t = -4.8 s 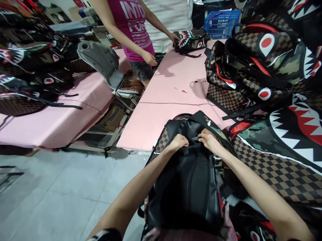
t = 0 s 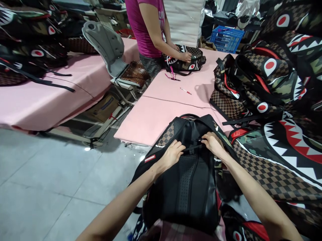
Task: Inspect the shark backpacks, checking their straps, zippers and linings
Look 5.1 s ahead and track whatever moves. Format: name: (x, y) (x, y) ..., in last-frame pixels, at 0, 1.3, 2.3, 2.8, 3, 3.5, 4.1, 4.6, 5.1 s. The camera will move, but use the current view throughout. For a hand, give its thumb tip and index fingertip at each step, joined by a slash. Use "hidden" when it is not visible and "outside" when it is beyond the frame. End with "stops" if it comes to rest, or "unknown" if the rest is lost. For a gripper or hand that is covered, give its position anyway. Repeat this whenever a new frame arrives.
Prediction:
checkered shark backpack with black padded back: (184, 173) (183, 170) (193, 171) (192, 187) (190, 186) (189, 195) (196, 195) (191, 190) (192, 192)
small thread snips: (201, 140) (199, 138) (202, 171) (204, 203) (202, 199) (205, 197) hidden hidden hidden
left hand: (181, 151)/(185, 151) (181, 150)/(185, 150) (169, 201)/(181, 193) unknown
right hand: (201, 140)/(201, 138) (200, 140)/(200, 139) (216, 194)/(206, 196) (204, 203)/(204, 203) (198, 204)/(199, 200) (204, 200)/(204, 199) (209, 204)/(206, 200) (200, 206)/(196, 200) (200, 198)/(197, 194)

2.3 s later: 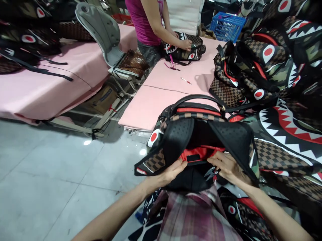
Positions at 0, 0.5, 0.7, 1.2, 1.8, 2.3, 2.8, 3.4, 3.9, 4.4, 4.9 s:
checkered shark backpack with black padded back: (196, 144) (196, 156) (194, 156) (194, 160) (200, 160) (195, 157) (196, 157) (196, 156) (189, 138) (185, 134) (189, 135)
small thread snips: (204, 146) (207, 167) (204, 165) (208, 160) hidden hidden hidden hidden (222, 150) (221, 174) (224, 182)
right hand: (216, 160)/(208, 164) (206, 167)/(206, 168) (201, 169)/(202, 167) (207, 162)/(206, 163) (211, 164)/(208, 164) (203, 168)/(200, 165) (203, 162)/(201, 161) (205, 168)/(201, 169) (220, 156)/(217, 147) (216, 172)/(213, 173) (220, 176)/(215, 174)

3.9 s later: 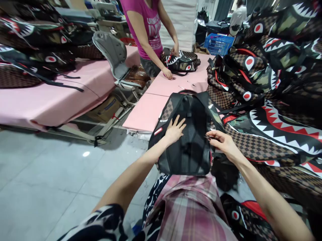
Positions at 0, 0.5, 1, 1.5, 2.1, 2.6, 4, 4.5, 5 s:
checkered shark backpack with black padded back: (186, 134) (183, 131) (187, 132) (188, 131) (188, 133) (189, 139) (187, 141) (185, 137) (186, 135)
small thread snips: (212, 137) (216, 166) (220, 173) (183, 179) (167, 173) hidden (219, 167) (208, 136) (218, 107)
left hand: (184, 135)/(188, 127) (160, 169)/(162, 158) (168, 161)/(169, 157) (176, 158)/(173, 161) (168, 166)/(171, 162) (162, 176)/(167, 168) (170, 156)/(171, 151) (155, 124)/(155, 115) (165, 105)/(163, 103)
right hand: (210, 141)/(208, 136) (212, 163)/(210, 166) (215, 168)/(211, 168) (183, 173)/(181, 165) (169, 172)/(167, 169) (220, 177)/(218, 178) (214, 165)/(218, 161) (208, 135)/(212, 125) (211, 107)/(209, 110)

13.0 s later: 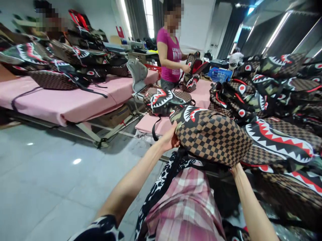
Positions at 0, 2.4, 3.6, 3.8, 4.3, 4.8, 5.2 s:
checkered shark backpack with red-lined front pocket: (211, 136) (191, 150) (187, 147) stops
small thread snips: hidden hidden hidden hidden (202, 162) (206, 155) (200, 156)
left hand: (177, 121)/(184, 134) (170, 146)/(168, 143) (194, 148)/(196, 149) (191, 147)/(192, 148) (203, 149)/(196, 146) (199, 151)/(197, 150) (195, 150)/(197, 152)

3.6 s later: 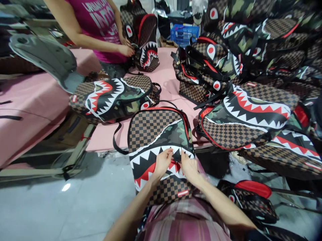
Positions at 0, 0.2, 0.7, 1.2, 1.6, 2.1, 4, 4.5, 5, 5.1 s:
checkered shark backpack with red-lined front pocket: (161, 155) (156, 157) (157, 157) (157, 156) (157, 158) (158, 159) (151, 153) (153, 153) (152, 159) (153, 161)
small thread snips: hidden hidden (184, 165) (186, 157) (179, 162) hidden hidden hidden hidden hidden
left hand: (171, 153)/(173, 151) (167, 153)/(169, 151) (182, 148)/(173, 147) (177, 154)/(176, 152) (171, 158)/(174, 158) (178, 151)/(173, 152) (172, 158)/(174, 160) (170, 156)/(172, 159) (173, 194)/(184, 194) (172, 195)/(183, 192)
right hand: (184, 161)/(182, 151) (177, 160)/(179, 155) (179, 165)/(177, 168) (186, 157)/(183, 155) (178, 164)/(177, 161) (183, 174)/(178, 175) unknown

